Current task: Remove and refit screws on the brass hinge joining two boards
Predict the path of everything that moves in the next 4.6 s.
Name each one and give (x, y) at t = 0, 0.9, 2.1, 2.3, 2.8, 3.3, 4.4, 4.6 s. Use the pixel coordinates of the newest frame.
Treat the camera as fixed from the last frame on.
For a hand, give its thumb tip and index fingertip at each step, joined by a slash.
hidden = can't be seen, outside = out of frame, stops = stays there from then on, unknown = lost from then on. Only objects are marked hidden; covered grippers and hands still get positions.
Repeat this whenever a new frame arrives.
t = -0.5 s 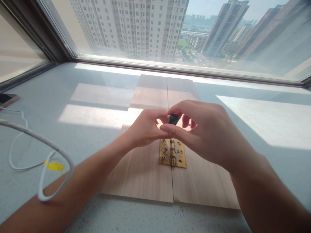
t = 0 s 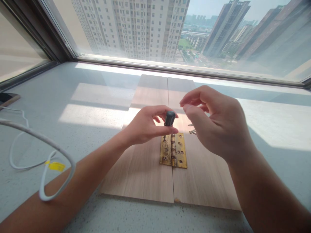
black-handled screwdriver: (170, 120) (153, 105) (141, 131) (141, 131) (146, 134) (151, 141) (171, 155) (171, 151)
small metal screw: hidden (165, 140) (198, 130) (196, 128) (195, 129) (195, 129) hidden hidden
left hand: (179, 132)/(177, 122) (169, 107)/(157, 112) (152, 131)/(144, 139) (151, 132)/(141, 140) (153, 138)/(155, 135) (159, 147)/(160, 142) (178, 154)/(166, 159) (173, 154)/(168, 156)
right hand: (189, 109)/(180, 109) (172, 139)/(178, 142) (203, 130)/(202, 134) (200, 129)/(200, 132) (200, 130)/(199, 127) (201, 131)/(200, 132) (163, 160)/(186, 167) (158, 151)/(167, 156)

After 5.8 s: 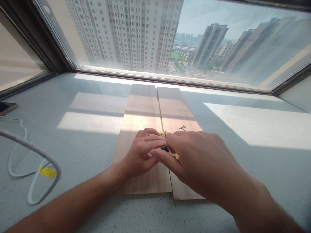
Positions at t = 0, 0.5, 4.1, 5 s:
black-handled screwdriver: (165, 149) (173, 140) (166, 152) (169, 142)
left hand: (165, 151)/(168, 153) (165, 147)/(175, 144) (170, 158)/(177, 151) (170, 148)/(173, 146)
right hand: (157, 149)/(171, 155) (167, 140)/(183, 154) (169, 152)/(170, 157) (166, 143)/(177, 149)

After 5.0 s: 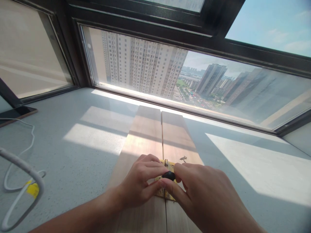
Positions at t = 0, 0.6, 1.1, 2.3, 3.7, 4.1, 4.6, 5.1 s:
black-handled screwdriver: (169, 176) (167, 168) (169, 175) (172, 170) (171, 185) (172, 181) (174, 176) (174, 174)
left hand: (168, 183)/(173, 181) (172, 179)/(169, 179) (169, 184)/(172, 183) (172, 180)/(174, 182) (172, 191)/(175, 192) (173, 195)/(170, 183) (172, 184)/(172, 182) (172, 183)/(176, 183)
right hand: (165, 177)/(176, 187) (169, 170)/(171, 177) (166, 173)/(168, 180) (169, 171)/(176, 179) (165, 182)/(164, 190) (163, 186)/(165, 199) (165, 177)/(163, 179) (171, 178)/(174, 184)

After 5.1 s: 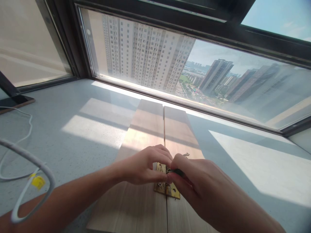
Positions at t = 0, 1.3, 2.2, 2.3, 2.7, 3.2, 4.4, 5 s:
black-handled screwdriver: (178, 172) (176, 180) (177, 174) (176, 173) (174, 169) (170, 167) (170, 169) (176, 167)
left hand: (176, 181)/(179, 181) (176, 188)/(169, 181) (172, 181)/(178, 179) (173, 180)/(172, 177) (172, 180)/(173, 175) (177, 179)/(167, 171) (181, 181)/(175, 173) (175, 176)/(169, 174)
right hand: (174, 175)/(178, 182) (169, 176)/(171, 184) (171, 172)/(176, 185) (172, 175)/(173, 185) (170, 171)/(171, 179) (166, 170)/(167, 171) (167, 172)/(165, 172) (170, 169)/(172, 173)

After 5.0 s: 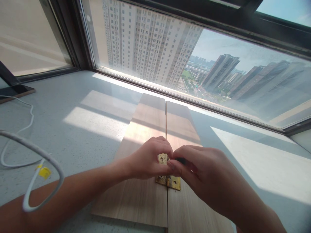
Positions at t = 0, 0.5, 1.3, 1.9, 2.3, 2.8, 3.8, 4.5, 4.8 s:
black-handled screwdriver: (179, 161) (174, 161) (170, 161) (164, 156) (148, 132) (131, 140) (123, 137) (134, 147) (135, 148)
small metal screw: hidden hidden hidden hidden hidden (163, 168) (171, 160) (197, 160) (197, 160)
left hand: (177, 169)/(171, 167) (178, 174)/(172, 167) (176, 174)/(176, 168) (181, 173)/(159, 159) (164, 135)/(148, 138) (142, 137)/(132, 145) (134, 128)/(130, 142) (136, 148)/(146, 140) (137, 150)/(147, 140)
right hand: (173, 162)/(175, 166) (171, 163)/(173, 163) (173, 162)/(165, 165) (170, 173)/(178, 175) (164, 164)/(173, 174) (172, 169)/(169, 173) (178, 160)/(179, 166) (205, 159)/(203, 161) (201, 161)/(200, 160)

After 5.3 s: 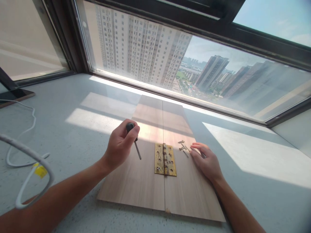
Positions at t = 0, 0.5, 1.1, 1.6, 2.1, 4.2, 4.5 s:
black-handled screwdriver: (133, 136) (154, 144) (161, 158) (171, 163) (170, 161) (171, 161) (169, 163)
left hand: (137, 127)/(137, 133) (162, 145)/(156, 150) (168, 166)/(171, 160) (173, 169)/(173, 170) (178, 172)/(172, 165) (168, 169)/(171, 170) (170, 172)/(170, 168)
right hand: (192, 151)/(191, 148) (193, 152)/(192, 148) (193, 152)/(192, 149) (193, 151)/(192, 149) (178, 156)/(192, 172) unknown

